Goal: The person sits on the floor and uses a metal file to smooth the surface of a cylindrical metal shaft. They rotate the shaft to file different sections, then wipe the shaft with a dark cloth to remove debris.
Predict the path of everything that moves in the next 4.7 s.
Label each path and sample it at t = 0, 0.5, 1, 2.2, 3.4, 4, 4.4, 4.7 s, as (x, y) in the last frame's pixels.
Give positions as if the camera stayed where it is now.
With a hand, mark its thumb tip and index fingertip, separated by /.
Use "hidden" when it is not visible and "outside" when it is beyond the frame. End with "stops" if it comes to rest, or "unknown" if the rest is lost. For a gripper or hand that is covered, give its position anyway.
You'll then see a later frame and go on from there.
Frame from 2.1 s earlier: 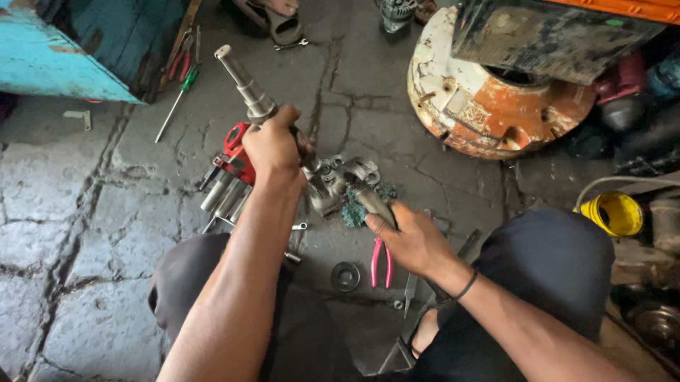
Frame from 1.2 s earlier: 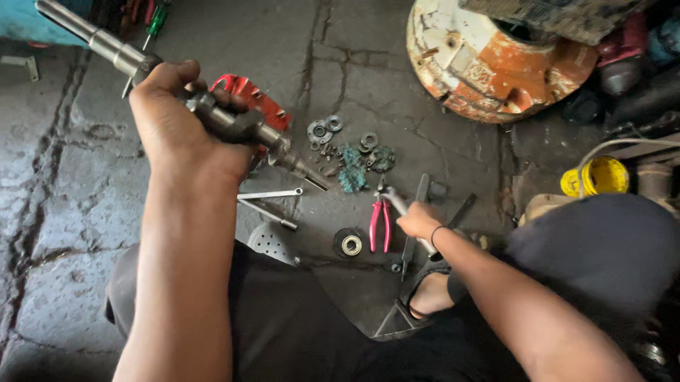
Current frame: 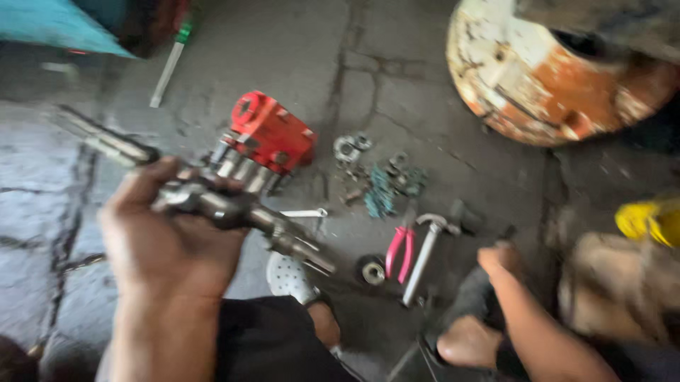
steel crankshaft: (197, 193) (213, 180) (276, 183) (356, 44) (506, 310) (466, 313) (452, 300) (432, 281)
flat metal file blade: (504, 240) (485, 247) hidden (483, 62) outside (634, 333) (590, 279) (531, 250)
left hand: (163, 165)/(178, 170) (178, 142)/(196, 150) (245, 137)/(252, 147) outside (530, 360)/(482, 285) (521, 352)/(482, 296) (508, 338)/(479, 281) (475, 310)/(465, 263)
right hand: (487, 250)/(499, 244) (464, 252)/(484, 264) (426, 212)/(438, 214) (484, 95)/(477, 89) outside (607, 363)/(656, 320) (573, 333)/(602, 287) (535, 288)/(551, 238)

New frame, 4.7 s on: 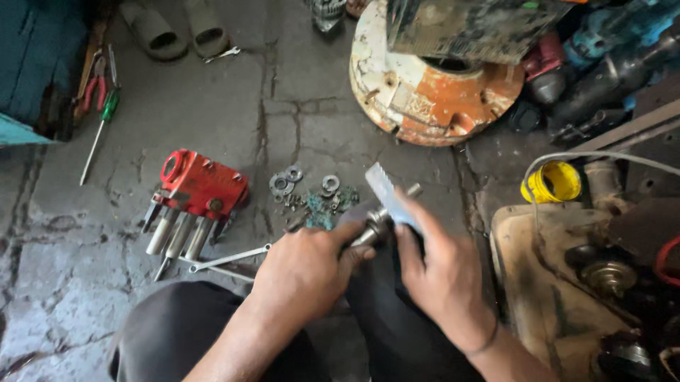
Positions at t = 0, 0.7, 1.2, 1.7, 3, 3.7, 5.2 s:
steel crankshaft: (338, 247) (326, 242) (324, 243) (330, 242) (328, 236) (329, 239) (327, 249)
flat metal file blade: (395, 207) (381, 206) (393, 191) (390, 214) (403, 165) (390, 191) (396, 189)
left hand: (368, 256)/(360, 230) (358, 245)/(351, 224) (358, 240)/(349, 218) (361, 247)/(353, 222) (363, 243)/(343, 220) (366, 249)/(337, 228) (358, 255)/(324, 232)
right hand: (406, 233)/(405, 196) (392, 223)/(387, 195) (402, 205)/(396, 180) (401, 221)/(394, 187) (411, 183)/(407, 154) (393, 214)/(388, 179) (400, 202)/(392, 174)

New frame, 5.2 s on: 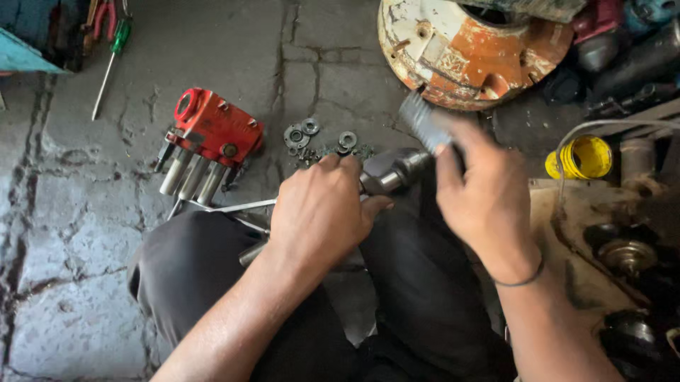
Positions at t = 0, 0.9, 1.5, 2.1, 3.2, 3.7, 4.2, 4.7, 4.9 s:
steel crankshaft: (351, 198) (350, 192) (349, 191) (353, 194) (340, 190) stops
flat metal file blade: (436, 136) (460, 120) (426, 157) (459, 119) (423, 127) (425, 166) (419, 131) (417, 139) (425, 151)
right hand: (438, 151)/(434, 118) (460, 155)/(469, 105) (433, 175)/(432, 130) (459, 147)/(462, 111) (428, 163)/(426, 123) (427, 179)/(424, 136) (425, 161)/(430, 116) (424, 172)/(424, 126) (438, 179)/(441, 135)

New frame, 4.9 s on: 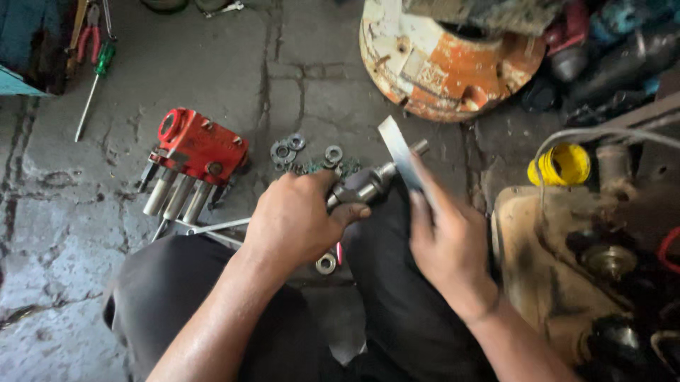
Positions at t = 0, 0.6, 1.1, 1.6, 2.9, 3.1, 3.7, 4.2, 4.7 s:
steel crankshaft: (327, 202) (330, 203) (329, 209) (332, 216) (329, 207) (329, 209) (324, 203) (329, 205) (324, 198)
flat metal file blade: (405, 164) (391, 144) (403, 169) (403, 189) (397, 160) (397, 160) (393, 143) (396, 153) (392, 170)
left hand: (370, 210)/(331, 191) (367, 214)/(326, 201) (366, 214)/(329, 196) (370, 224)/(342, 196) (360, 210)/(335, 193) (361, 214)/(334, 194) (358, 215)/(335, 194) (362, 216)/(334, 195) (358, 209)/(330, 187)
right hand: (419, 190)/(419, 149) (407, 185)/(403, 144) (414, 198)/(407, 145) (414, 213)/(414, 169) (405, 190)/(404, 153) (408, 190)/(407, 152) (407, 189)/(407, 152) (407, 191)/(407, 153) (409, 197)/(402, 157)

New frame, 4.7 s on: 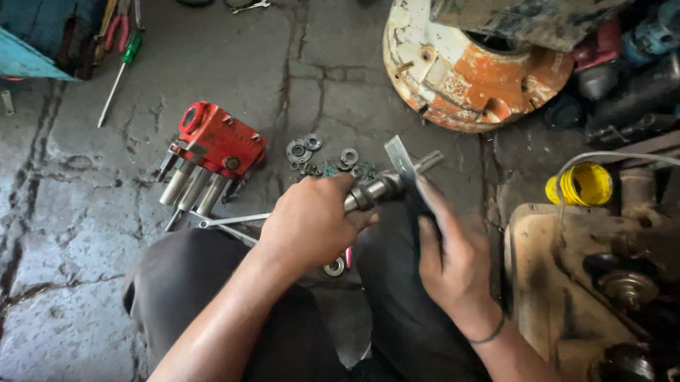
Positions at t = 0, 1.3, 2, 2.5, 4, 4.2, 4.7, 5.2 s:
steel crankshaft: (340, 207) (344, 213) (345, 222) (345, 216) (343, 231) (346, 223) (342, 229) (340, 232)
flat metal file blade: (412, 185) (419, 164) (416, 180) (413, 165) (424, 201) (435, 168) (434, 193) (424, 202)
left hand: (374, 220)/(346, 196) (379, 230)/(349, 206) (378, 237)/(350, 212) (375, 231)/(350, 206) (353, 221)/(364, 184) (353, 224)/(366, 185) (384, 248)/(366, 186) (378, 244)/(361, 193)
right hand: (427, 212)/(423, 173) (427, 208)/(430, 172) (420, 213)/(423, 175) (421, 204)/(426, 163) (431, 222)/(433, 182) (443, 200)/(447, 163) (446, 234)/(455, 194) (433, 223)/(433, 180)

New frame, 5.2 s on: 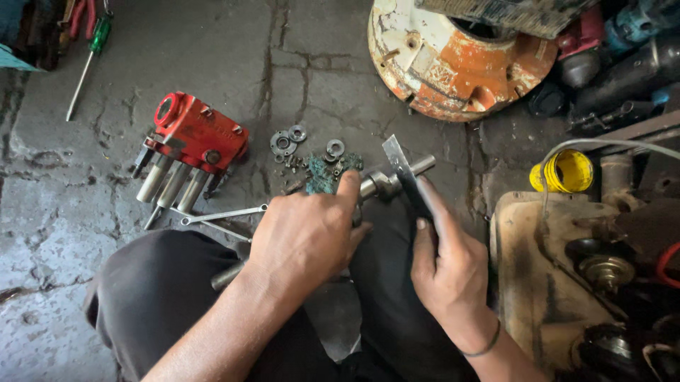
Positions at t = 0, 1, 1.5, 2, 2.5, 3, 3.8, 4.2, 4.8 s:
flat metal file blade: (410, 185) (417, 182) (399, 166) (399, 181) (402, 167) (399, 161) (406, 181) (405, 185) (407, 140)
left hand: (364, 229)/(345, 177) (357, 229)/(343, 179) (353, 218)/(341, 171) (356, 223)/(341, 170) (364, 226)/(344, 171) (379, 212)/(325, 211) (363, 244)/(340, 200) (330, 230)/(331, 203) (325, 215)/(332, 207)
right hand: (420, 206)/(420, 161) (426, 202)/(430, 161) (405, 199)/(407, 153) (410, 203)/(412, 159) (412, 203)/(415, 162) (413, 201)/(414, 161) (411, 205)/(414, 163) (417, 206)/(419, 164) (418, 191)/(421, 153)

